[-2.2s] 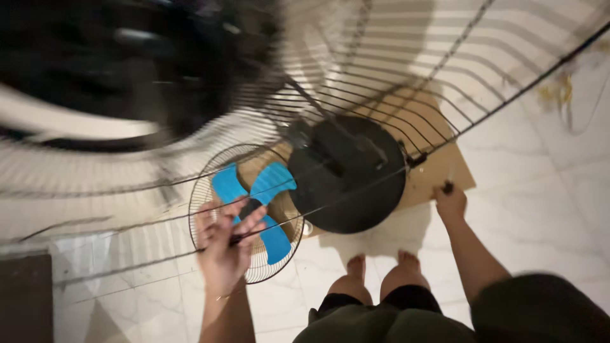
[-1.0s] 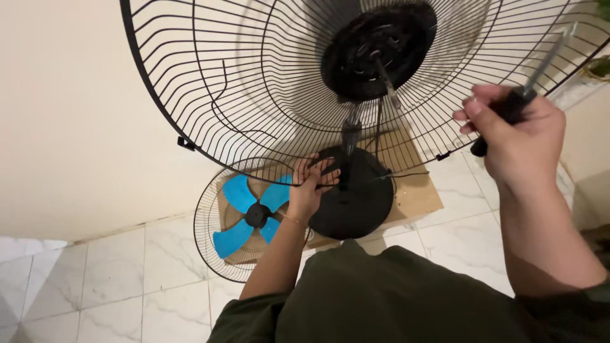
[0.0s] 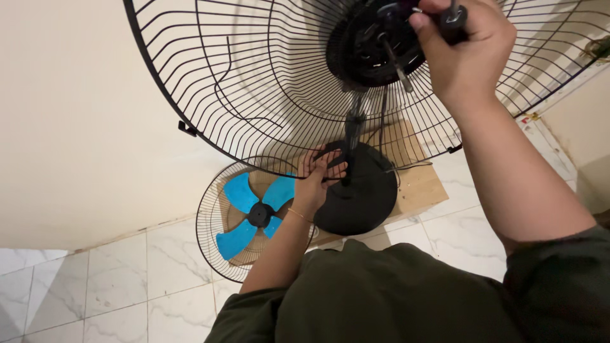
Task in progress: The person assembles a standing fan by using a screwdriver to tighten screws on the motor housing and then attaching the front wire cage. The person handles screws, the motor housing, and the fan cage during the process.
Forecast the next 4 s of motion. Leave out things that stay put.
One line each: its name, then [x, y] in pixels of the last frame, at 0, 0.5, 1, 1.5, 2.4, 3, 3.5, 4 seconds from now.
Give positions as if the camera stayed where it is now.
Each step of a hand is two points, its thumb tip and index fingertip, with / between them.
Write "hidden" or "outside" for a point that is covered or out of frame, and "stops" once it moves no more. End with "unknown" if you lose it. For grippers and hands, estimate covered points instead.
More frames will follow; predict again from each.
black-handled screwdriver: [454, 17] [443, 14] [437, 15] [416, 18] [409, 19] [421, 24] [424, 25] [425, 30]
large black rear wire fan cage: [379, 38] [380, 39] [385, 38] [388, 36] [394, 34] [403, 34] stops
right hand: [420, 22]/[427, 15] [414, 20]/[419, 13] [413, 13]/[421, 11] [412, 16]/[408, 9] [413, 15]/[411, 9] [417, 14]/[417, 7] stops

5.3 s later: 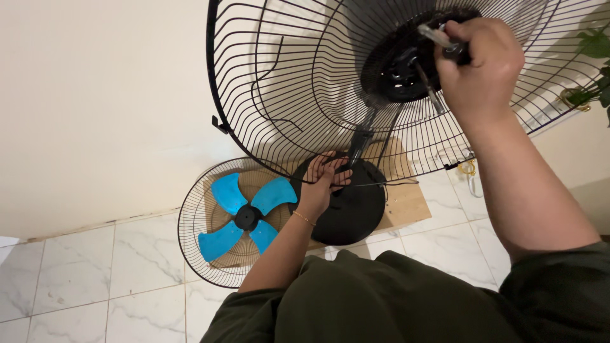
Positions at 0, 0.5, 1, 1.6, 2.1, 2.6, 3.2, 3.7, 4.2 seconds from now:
black-handled screwdriver: [452, 47] [466, 32] [518, 59] [487, 87] [487, 85] [479, 79] [484, 76] [475, 80] [478, 72]
small silver screw: [441, 27] [442, 29] [443, 32] [447, 37] [449, 37] [448, 35] [450, 34] [446, 31] [447, 29]
right hand: [447, 42]/[455, 37] [447, 33]/[456, 39] [496, 63]/[490, 57] [484, 98]/[498, 71] [484, 95]/[502, 76] [478, 96]/[499, 68] [494, 88]/[507, 59] [474, 100]/[495, 88] [477, 83]/[489, 82]

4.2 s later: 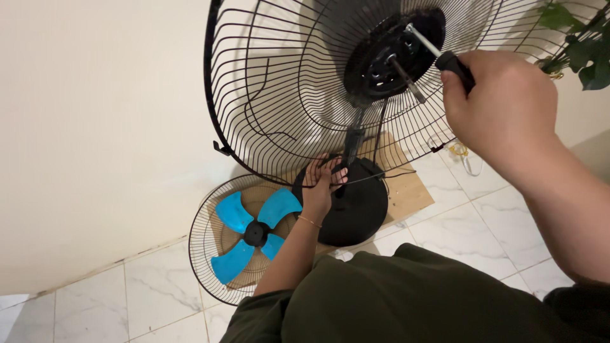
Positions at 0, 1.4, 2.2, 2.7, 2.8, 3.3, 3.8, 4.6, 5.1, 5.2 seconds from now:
black-handled screwdriver: [446, 62] [446, 63] [441, 45] [444, 57] [444, 60] hidden hidden hidden [456, 69] [456, 67]
large black rear wire fan cage: [394, 53] [394, 53] [377, 46] [369, 50] [366, 51] [364, 58] [371, 59] [374, 58] [377, 55] [380, 54]
left hand: [327, 167]/[326, 156] [326, 166]/[325, 153] [321, 161]/[320, 146] [319, 158]/[317, 145] [318, 159]/[317, 145] [311, 161]/[310, 146] stops
right hand: [447, 73]/[459, 69] [446, 83]/[465, 60] [453, 43]/[438, 67] [444, 71]/[454, 73] [442, 69]/[452, 72] [447, 63]/[455, 81] [469, 76]/[473, 91] [455, 71]/[451, 96] [458, 90]/[470, 91] [459, 86]/[472, 85]

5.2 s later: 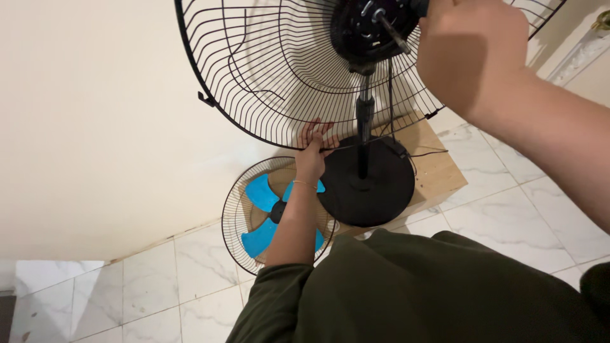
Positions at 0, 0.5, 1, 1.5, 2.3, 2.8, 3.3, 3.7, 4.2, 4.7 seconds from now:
black-handled screwdriver: [419, 7] [427, 5] [416, 4] [428, 5] [416, 9] [431, 11] [417, 5] [426, 14] [427, 18] [428, 22]
right hand: [425, 26]/[440, 24] outside/[424, 23] [436, 30]/[445, 21] [421, 10]/[433, 14] [417, 32]/[441, 15] outside/[429, 27] [435, 32]/[447, 19] outside/[426, 30] [437, 47]/[443, 26] [441, 3]/[426, 32]

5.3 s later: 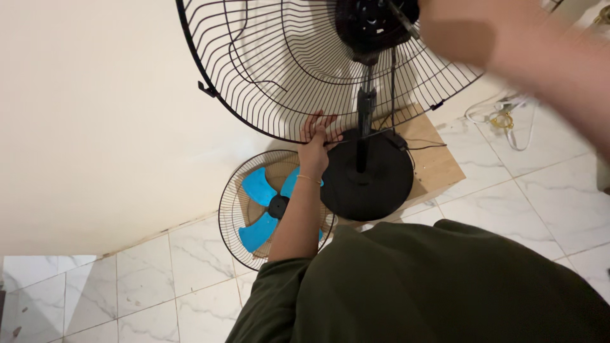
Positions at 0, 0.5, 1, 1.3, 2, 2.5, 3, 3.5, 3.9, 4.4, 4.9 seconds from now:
black-handled screwdriver: [444, 6] [445, 6] [440, 8] [429, 9] [412, 4] [421, 17] [584, 53] [526, 143] [437, 198] [423, 181] [444, 194]
large black rear wire fan cage: [379, 11] [380, 13] [376, 13] [376, 12] [376, 12] [373, 18] [367, 31] [340, 74] [340, 78] [356, 47] [356, 47]
left hand: [321, 125]/[320, 112] [320, 126]/[318, 113] [319, 125]/[319, 112] [318, 126]/[317, 113] [315, 128]/[315, 114] [315, 130]/[314, 117] [311, 135]/[307, 123] [309, 152]/[304, 144] [307, 159]/[292, 153] [325, 167]/[304, 150] [348, 197]/[346, 194]
right hand: [435, 9]/[447, 21] outside/[423, 13] outside/[412, 12] outside/[410, 11] outside/[406, 10] [428, 6]/[400, 37] [563, 62]/[529, 68] [514, 148]/[512, 149] [434, 198]/[436, 199] [423, 180]/[423, 178] [436, 192]/[437, 197]

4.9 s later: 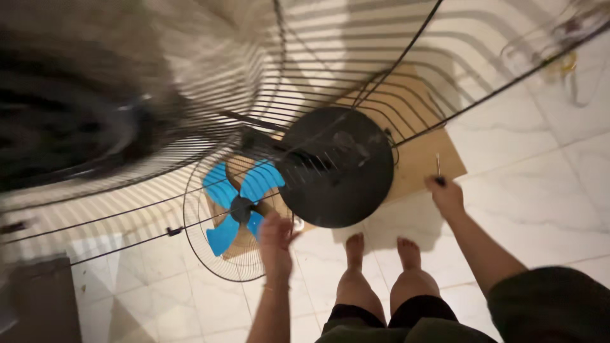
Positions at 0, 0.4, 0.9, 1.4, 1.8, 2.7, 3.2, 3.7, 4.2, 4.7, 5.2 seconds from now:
black-handled screwdriver: [439, 180] [413, 235] [293, 314] outside outside outside outside outside outside outside outside
small silver screw: hidden hidden hidden [112, 341] outside outside outside outside outside [158, 342] [177, 306]
left hand: [273, 226]/[277, 215] [374, 267]/[376, 255] outside [120, 342]/outside outside outside outside outside outside outside outside
right hand: [426, 178]/[429, 182] [399, 249]/[396, 245] [273, 331]/[271, 321] outside outside outside outside outside outside outside outside/[237, 330]

